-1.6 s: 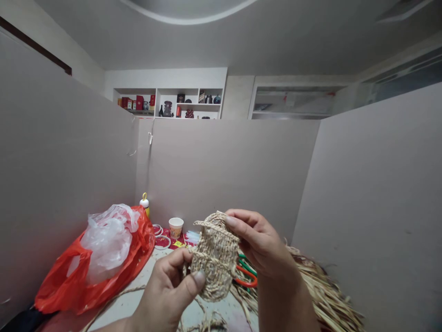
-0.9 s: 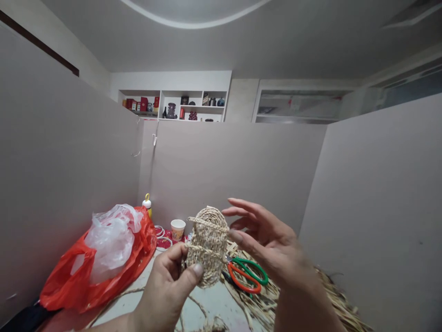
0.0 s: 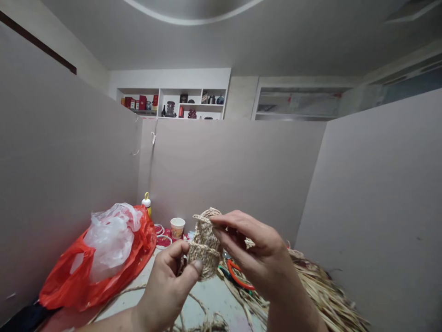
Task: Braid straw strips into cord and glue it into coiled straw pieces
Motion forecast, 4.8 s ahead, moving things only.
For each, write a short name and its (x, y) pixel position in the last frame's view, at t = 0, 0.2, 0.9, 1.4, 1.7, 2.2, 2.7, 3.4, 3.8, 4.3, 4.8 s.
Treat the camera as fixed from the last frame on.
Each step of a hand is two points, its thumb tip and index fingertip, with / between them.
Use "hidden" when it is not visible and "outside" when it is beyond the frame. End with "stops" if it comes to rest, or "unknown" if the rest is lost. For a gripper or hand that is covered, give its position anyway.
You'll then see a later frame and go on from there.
small woven straw slipper: (205, 244) (208, 244) (206, 235) (182, 247) (180, 253) stops
short braided straw piece: hidden hidden hidden hidden hidden hidden (252, 231) (249, 218) (222, 215) (199, 192) (211, 203)
left hand: (202, 259)/(198, 264) (202, 257)/(199, 262) (199, 250)/(197, 254) (180, 252)/(175, 255) (175, 258)/(174, 261) (173, 247)/(172, 238) (181, 254)/(181, 235) (193, 253)/(194, 237) (232, 240)/(233, 245) (187, 178)/(190, 183) (201, 192)/(206, 195)
right hand: (220, 234)/(210, 226) (224, 232)/(219, 228) (218, 215)/(214, 208) (223, 231)/(225, 231) (256, 233)/(258, 231) (251, 240)/(254, 235) (253, 226)/(257, 222) (248, 202)/(252, 201) (221, 207)/(223, 206) (243, 216)/(243, 216) (217, 211)/(220, 194)

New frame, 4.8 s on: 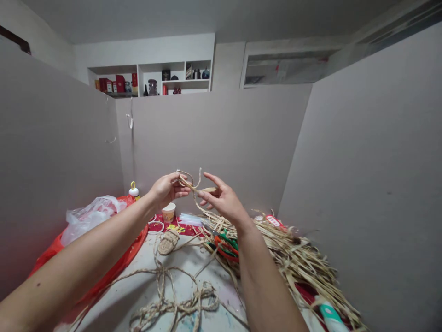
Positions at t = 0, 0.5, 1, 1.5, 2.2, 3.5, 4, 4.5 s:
long braided straw cord: (174, 306) (174, 306) (174, 306) (174, 306) (174, 306) (172, 310) (169, 302) (160, 293)
short braided straw piece: (192, 186) (187, 192) (183, 203) (177, 207) (176, 207) (198, 201) (206, 213) (189, 203)
left hand: (182, 175)/(187, 178) (179, 189)/(185, 190) (179, 199)/(185, 199) (178, 206)/(178, 198) (174, 203)/(177, 199) (166, 229)/(164, 227) (169, 217)/(172, 216) (172, 208)/(170, 205)
right hand: (198, 193)/(202, 175) (233, 185)/(237, 179) (191, 198)/(189, 197) (186, 209)/(182, 212) (186, 216)/(182, 214) (207, 207)/(208, 208) (209, 216)/(212, 219) (199, 206)/(200, 201)

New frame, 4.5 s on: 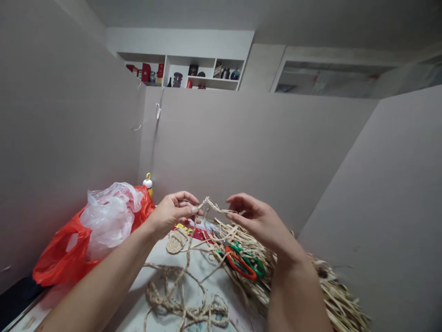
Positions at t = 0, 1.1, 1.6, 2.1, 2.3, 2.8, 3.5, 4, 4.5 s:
left hand: (201, 209)/(196, 205) (208, 217)/(200, 212) (210, 217)/(204, 212) (212, 222)/(209, 221) (213, 220)/(211, 219) (216, 220)/(209, 217) (215, 222)/(208, 220) (221, 227)/(213, 221) (220, 230)/(213, 223)
right hand: (228, 212)/(227, 207) (233, 208)/(229, 200) (213, 222)/(210, 226) (217, 223)/(216, 232) (217, 226)/(214, 232) (217, 219)/(217, 217) (212, 227)/(216, 219) (216, 225)/(225, 219) (225, 222)/(219, 220)

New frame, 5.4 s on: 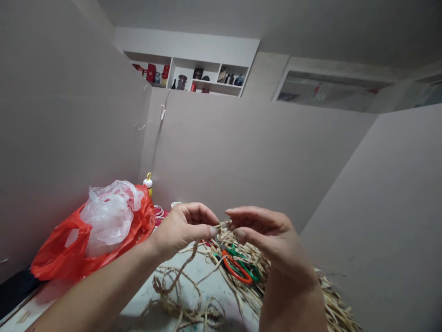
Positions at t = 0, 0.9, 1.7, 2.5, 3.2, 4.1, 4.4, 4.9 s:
left hand: (221, 234)/(217, 225) (221, 228)/(218, 227) (217, 224)/(215, 224) (207, 209)/(210, 211) (213, 219)/(215, 221) (223, 229)/(219, 233) (226, 235)/(223, 237) (228, 249)/(224, 246)
right hand: (233, 231)/(229, 216) (230, 226)/(226, 213) (232, 222)/(228, 207) (228, 224)/(224, 230) (228, 227)/(224, 206) (229, 234)/(226, 222) (233, 232)/(232, 229) (225, 237)/(228, 242)

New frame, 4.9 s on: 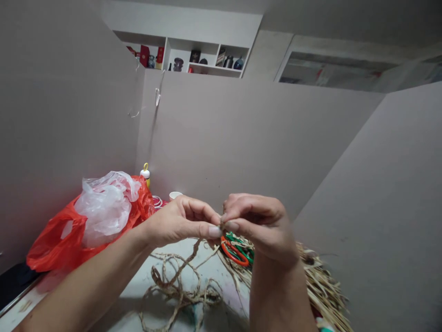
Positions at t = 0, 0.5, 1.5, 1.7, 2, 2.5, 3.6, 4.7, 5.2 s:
long braided straw cord: (181, 286) (161, 285) outside (194, 330) (194, 328) (186, 326) outside outside outside
pink hot glue gun: hidden hidden hidden outside outside outside (338, 320) (278, 325) (300, 305)
thin straw scrap: hidden hidden hidden hidden hidden outside (368, 294) (267, 314) (211, 195)
left hand: (227, 235)/(223, 233) (205, 206)/(204, 207) (220, 292)/(211, 288) (214, 292)/(206, 289) (213, 295)/(203, 289) (208, 295)/(202, 289) (202, 327)/(210, 329) outside (219, 200)/(217, 206)
right hand: (224, 224)/(227, 228) (200, 198)/(203, 200) (256, 246)/(243, 241) (295, 256)/(283, 253) outside outside (315, 298)/(295, 286) (253, 319)/(252, 284) (270, 294)/(262, 313)

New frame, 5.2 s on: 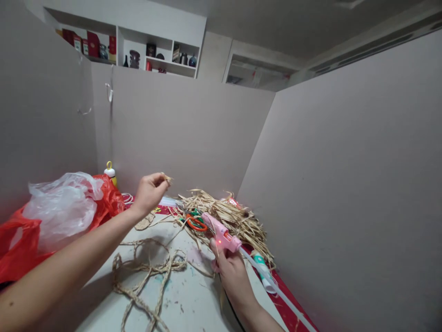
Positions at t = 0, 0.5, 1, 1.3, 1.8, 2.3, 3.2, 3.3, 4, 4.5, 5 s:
pink hot glue gun: (221, 235) (221, 235) (239, 234) (241, 233) (240, 232) (239, 229) (232, 230) (230, 231) (252, 232) (232, 239) (216, 242)
thin straw scrap: (168, 180) (198, 195) (186, 195) hidden hidden hidden hidden hidden hidden hidden hidden
loose flat straw strip: (222, 297) (223, 295) (231, 283) (234, 287) (245, 295) (251, 308) (207, 328) stops
left hand: (172, 181)/(171, 187) (206, 206)/(204, 205) (187, 198)/(190, 196) (215, 228)/(214, 236) (222, 239)/(221, 231) (201, 219)/(197, 222) (209, 218)/(202, 225) (220, 226)/(212, 230) (188, 192)/(187, 203) (179, 244)/(180, 243) (176, 251)/(180, 249)
right hand: (212, 240)/(211, 256) (211, 242)/(206, 241) (224, 234)/(223, 228) (230, 230)/(228, 225) (236, 227)/(229, 221) (236, 226)/(228, 216) (228, 229)/(225, 225) (226, 230)/(222, 225) (246, 224)/(245, 230) (220, 238)/(221, 242) (207, 247)/(211, 251)

